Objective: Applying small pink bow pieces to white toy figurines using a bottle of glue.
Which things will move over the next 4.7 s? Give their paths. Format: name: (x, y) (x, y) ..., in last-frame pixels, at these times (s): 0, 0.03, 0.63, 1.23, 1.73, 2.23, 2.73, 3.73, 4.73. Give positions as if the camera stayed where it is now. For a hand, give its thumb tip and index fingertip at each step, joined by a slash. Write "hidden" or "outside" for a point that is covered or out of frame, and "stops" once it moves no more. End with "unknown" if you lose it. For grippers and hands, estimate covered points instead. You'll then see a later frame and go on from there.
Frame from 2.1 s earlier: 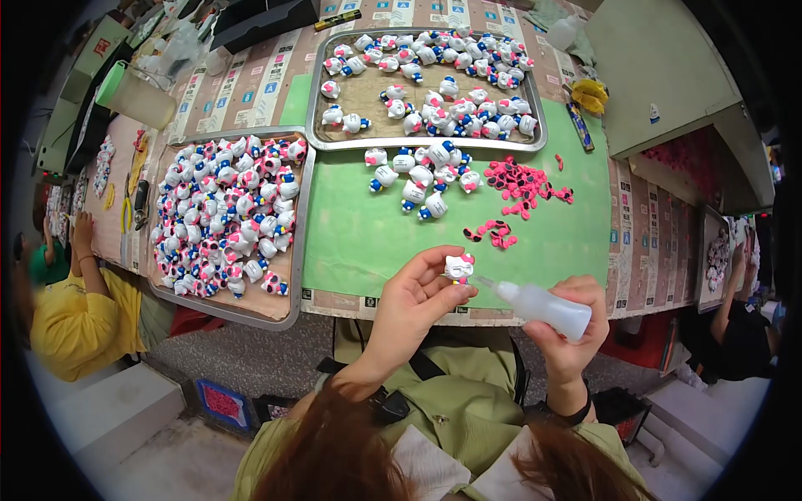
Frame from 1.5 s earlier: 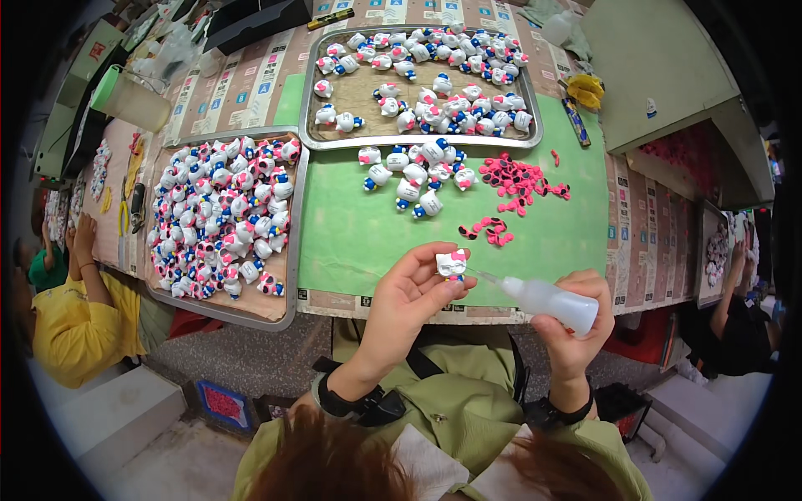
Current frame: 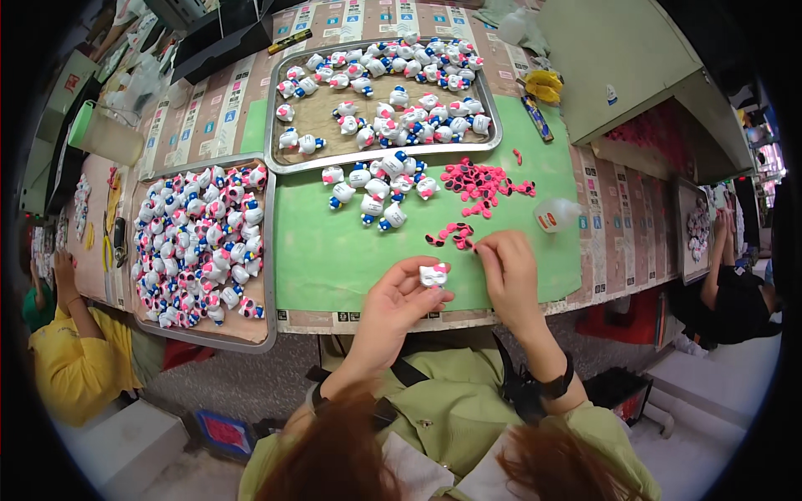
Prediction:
translucent glue bottle: (556, 215) (556, 215) (556, 215) (556, 215) (556, 215) (556, 215) (556, 215) (556, 215) (571, 224)
white cat figurine: (434, 276) (438, 278) (445, 282) (439, 280) (439, 280) (451, 298) (460, 317) (440, 286) hidden
white cat figurine: (341, 194) (341, 194) (341, 194) (341, 194) (341, 194) (341, 194) (341, 194) (341, 194) (362, 214)
small pink and black piece: (472, 248) (469, 255) (451, 261) (438, 284) (432, 284) hidden hidden (433, 301) hidden
left hand: (436, 291)/(435, 261) (441, 292)/(441, 262) (446, 299)/(447, 268) (445, 298)/(444, 262) (434, 292)/(438, 263) (441, 310)/(448, 280) (453, 328)/(457, 306) (432, 285)/(443, 269) (374, 232)/(365, 201)
right hand: (481, 253)/(484, 249) (479, 256)/(482, 252) (463, 277)/(462, 261) (465, 296)/(455, 281) (464, 308)/(447, 285) (459, 306)/(460, 282) (459, 323)/(463, 301) (443, 306)/(448, 273) (558, 226)/(572, 199)

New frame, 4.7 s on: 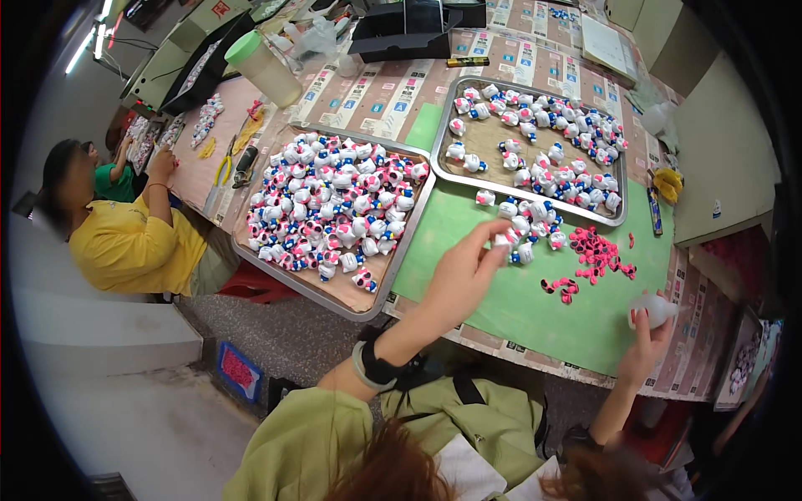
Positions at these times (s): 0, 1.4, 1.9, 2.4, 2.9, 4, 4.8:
translucent glue bottle: (652, 312) (608, 349) (608, 346) (647, 293) stops
white cat figurine: (504, 240) (534, 303) (532, 303) (518, 292) (522, 299) (549, 336) (546, 323)
left hand: (506, 259)/(507, 230) (534, 319)/(538, 290) (530, 320)/(535, 292) (518, 308)/(520, 279) (522, 313)/(524, 287) (539, 349)/(552, 326) (541, 324)/(555, 303)
right hand: (641, 310)/(659, 291) (581, 365)/(615, 346) (580, 363)/(613, 347) (643, 301)/(663, 299) (569, 306)/(573, 300) (548, 347)/(557, 331) (542, 342)/(561, 316)

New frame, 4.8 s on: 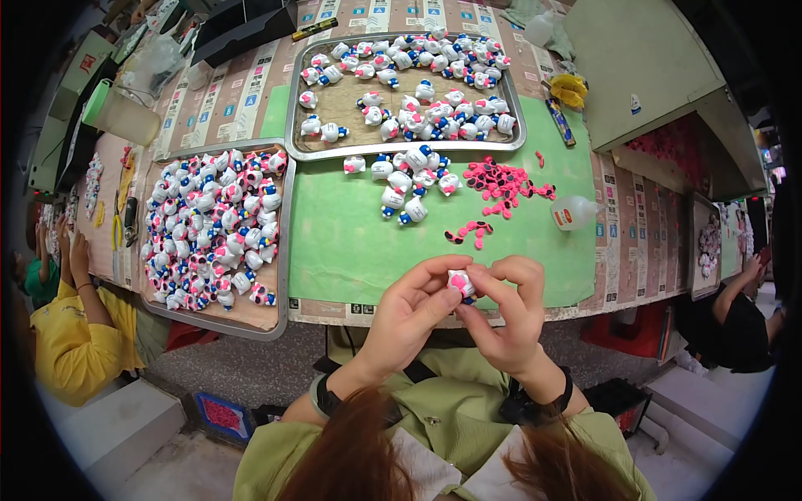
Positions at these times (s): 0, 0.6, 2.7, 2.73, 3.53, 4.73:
translucent glue bottle: (573, 214) (573, 214) (531, 305) (533, 304) (567, 276) (571, 214)
white cat figurine: (460, 284) (258, 217) hidden hidden hidden hidden
white cat figurine: (392, 200) (392, 200) (441, 264) (441, 264) (433, 260) (451, 269)
small pink and black piece: hidden hidden (475, 227) (475, 227) (475, 227) (468, 270)
left hand: (454, 288)/(464, 258) (274, 213)/(257, 206) (446, 284)/(443, 252) (446, 283)/(442, 251) (436, 280)/(432, 244) (451, 287)/(451, 253)
right hand: (466, 303)/(475, 273) (513, 286)/(529, 256) (501, 322)/(540, 291) (504, 321)/(542, 290) (547, 287)/(573, 265) (487, 279)/(482, 265)

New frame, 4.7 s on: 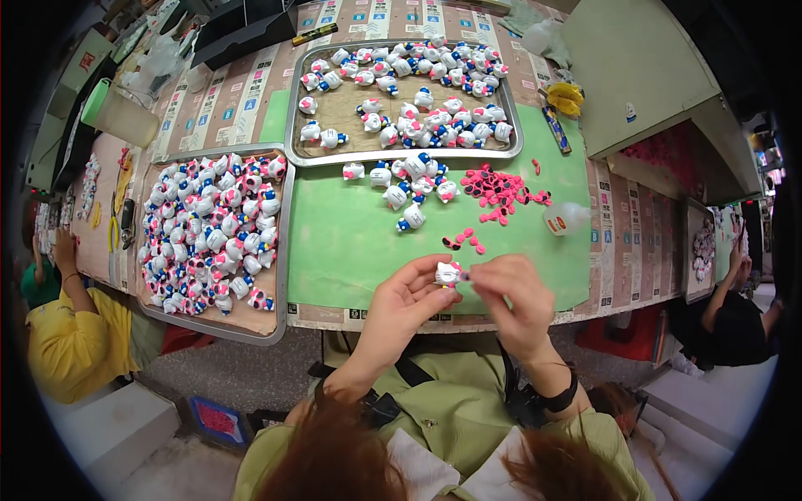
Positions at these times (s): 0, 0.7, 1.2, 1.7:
white cat figurine: (447, 274) (462, 294) (468, 307) (438, 294)
left hand: (448, 292)/(448, 259) (457, 306)/(463, 280) (460, 315)/(468, 293) (442, 304)/(439, 272)
right hand: (483, 284)/(478, 270) (470, 303)/(468, 281) (471, 313)/(472, 291) (452, 313)/(460, 279)

